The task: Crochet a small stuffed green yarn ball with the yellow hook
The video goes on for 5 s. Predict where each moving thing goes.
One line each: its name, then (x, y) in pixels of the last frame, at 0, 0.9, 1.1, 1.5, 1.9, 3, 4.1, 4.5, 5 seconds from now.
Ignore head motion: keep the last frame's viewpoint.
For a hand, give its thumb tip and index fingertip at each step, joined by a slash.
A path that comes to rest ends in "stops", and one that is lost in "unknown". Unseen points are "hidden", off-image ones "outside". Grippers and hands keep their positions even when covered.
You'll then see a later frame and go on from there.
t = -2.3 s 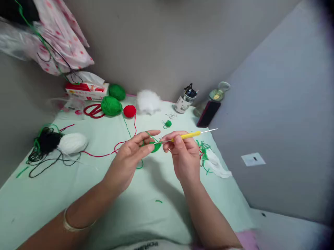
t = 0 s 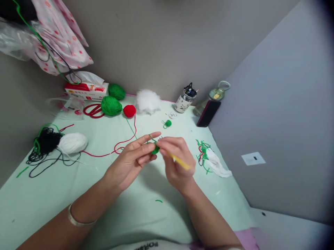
yellow crochet hook: (179, 161) (183, 142) (187, 136) (189, 148) (189, 153) (191, 140) (196, 144) (163, 172) (185, 150)
small green crocheted piece: (156, 149) (156, 147) (157, 147) (152, 146) (152, 146) (151, 147) (151, 145) (151, 144) (154, 146)
loose green working yarn: (140, 142) (144, 146) (144, 145) (138, 145) (137, 146) (144, 163) (142, 161) (141, 147) (143, 152)
right hand: (163, 150)/(155, 146) (167, 140)/(161, 141) (173, 136)/(165, 138) (172, 143)/(163, 144) (169, 149)/(160, 145) (176, 139)/(167, 140) (178, 141)/(167, 142) (156, 152)/(147, 148) (166, 145)/(158, 142)

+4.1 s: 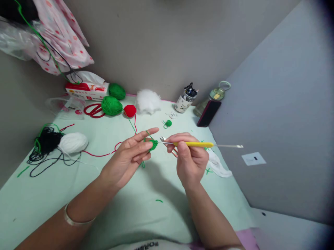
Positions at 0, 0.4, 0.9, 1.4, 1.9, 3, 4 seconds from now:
yellow crochet hook: (196, 144) (164, 172) (185, 150) (185, 141) (190, 136) (171, 168) (182, 166)
small green crocheted piece: (152, 144) (151, 144) (154, 145) (155, 148) (155, 148) (153, 151) (152, 146)
loose green working yarn: (142, 161) (141, 147) (144, 152) (143, 148) (141, 147) (139, 141) (139, 148)
right hand: (178, 141)/(167, 142) (157, 152)/(148, 148) (166, 145)/(159, 142) (169, 141)/(162, 143) (178, 137)/(169, 140) (161, 151)/(152, 146) (163, 153)/(153, 149)

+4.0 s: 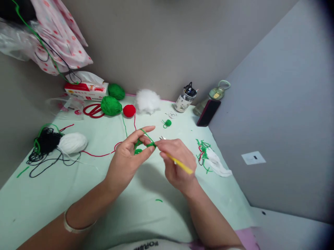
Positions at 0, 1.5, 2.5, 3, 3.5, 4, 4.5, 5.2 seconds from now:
yellow crochet hook: (181, 165) (186, 134) (176, 170) (194, 145) (189, 140) (193, 146) (196, 154) (195, 142)
loose green working yarn: (138, 148) (141, 149) (138, 150) (138, 144) (142, 146) (139, 145) (138, 164) (135, 137)
left hand: (156, 146)/(153, 128) (155, 146)/(158, 133) (150, 147)/(154, 128) (151, 144)/(155, 129) (155, 149)/(159, 131) (152, 147)/(156, 130) (153, 143)/(158, 131) (151, 141)/(157, 131)
right hand: (162, 152)/(152, 149) (174, 136)/(166, 139) (159, 155)/(151, 152) (177, 142)/(168, 143) (171, 140)/(162, 141) (174, 145)/(164, 145) (175, 149)/(165, 146) (176, 140)/(167, 140)

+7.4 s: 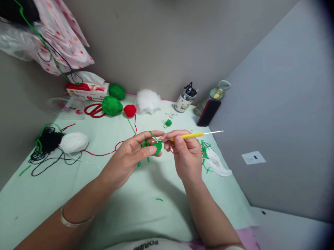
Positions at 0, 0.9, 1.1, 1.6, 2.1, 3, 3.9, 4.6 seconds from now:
yellow crochet hook: (189, 136) (199, 142) (188, 145) (189, 140) (193, 141) (174, 167) (174, 170) (166, 169)
small green crocheted piece: (157, 148) (152, 144) (153, 145) (152, 145) (151, 145) (151, 150) (152, 145) (148, 143)
loose green working yarn: (145, 148) (144, 161) (144, 148) (144, 150) (140, 142) (145, 157) (141, 144) (142, 155)
left hand: (158, 145)/(164, 133) (155, 141)/(159, 127) (158, 144)/(160, 129) (155, 141)/(159, 130) (155, 145)/(158, 132) (156, 140)/(161, 133) (157, 145)/(156, 129) (156, 142)/(159, 131)
right hand: (176, 136)/(166, 138) (177, 141)/(167, 142) (167, 143)/(159, 141) (173, 139)/(163, 140) (175, 140)/(165, 141) (163, 150)/(154, 146) (160, 154)/(150, 149) (158, 151)/(150, 146)

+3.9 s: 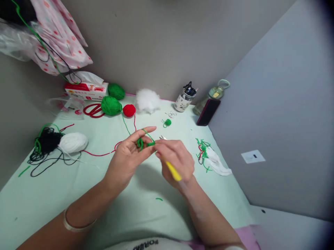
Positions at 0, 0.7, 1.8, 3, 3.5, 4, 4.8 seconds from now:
yellow crochet hook: (173, 170) (165, 169) (168, 171) (222, 131) (199, 129) (186, 137) (199, 142)
small green crocheted piece: (151, 144) (147, 143) (147, 143) (235, 136) (188, 147) (159, 147) (149, 142)
loose green working yarn: (140, 144) (141, 155) (137, 138) (113, 140) (108, 150) (117, 136) (77, 144)
left hand: (156, 144)/(155, 128) (155, 142)/(158, 131) (156, 143)/(158, 130) (111, 121)/(117, 122) (111, 127)/(112, 120) (63, 108)/(126, 147) (150, 138)/(157, 128)
right hand: (159, 153)/(149, 149) (157, 150)/(149, 146) (161, 151)/(150, 148) (238, 122)/(239, 125) (196, 130)/(189, 136) (170, 138)/(162, 139) (182, 138)/(175, 137)

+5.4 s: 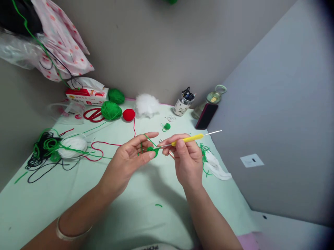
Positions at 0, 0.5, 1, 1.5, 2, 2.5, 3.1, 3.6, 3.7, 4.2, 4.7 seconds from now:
yellow crochet hook: (189, 139) (164, 181) (183, 154) (182, 145) (190, 146) (169, 182) (189, 147) (186, 145) (187, 146) (182, 149) (191, 155)
left hand: (155, 151)/(156, 133) (157, 150)/(157, 134) (156, 148)/(154, 131) (156, 148)/(160, 136) (153, 150)/(155, 137) (154, 151)/(154, 135) (153, 146)/(155, 132) (157, 150)/(160, 139) (156, 150)/(157, 136) (158, 153)/(160, 137) (153, 144)/(157, 134)
right hand: (178, 139)/(168, 143) (157, 159)/(147, 155) (163, 151)/(155, 148) (168, 144)/(161, 143) (173, 146)/(164, 146) (154, 161)/(145, 156) (172, 144)/(164, 145) (169, 144)/(162, 145) (170, 145)/(163, 146) (166, 147)/(159, 147) (169, 149)/(162, 145)

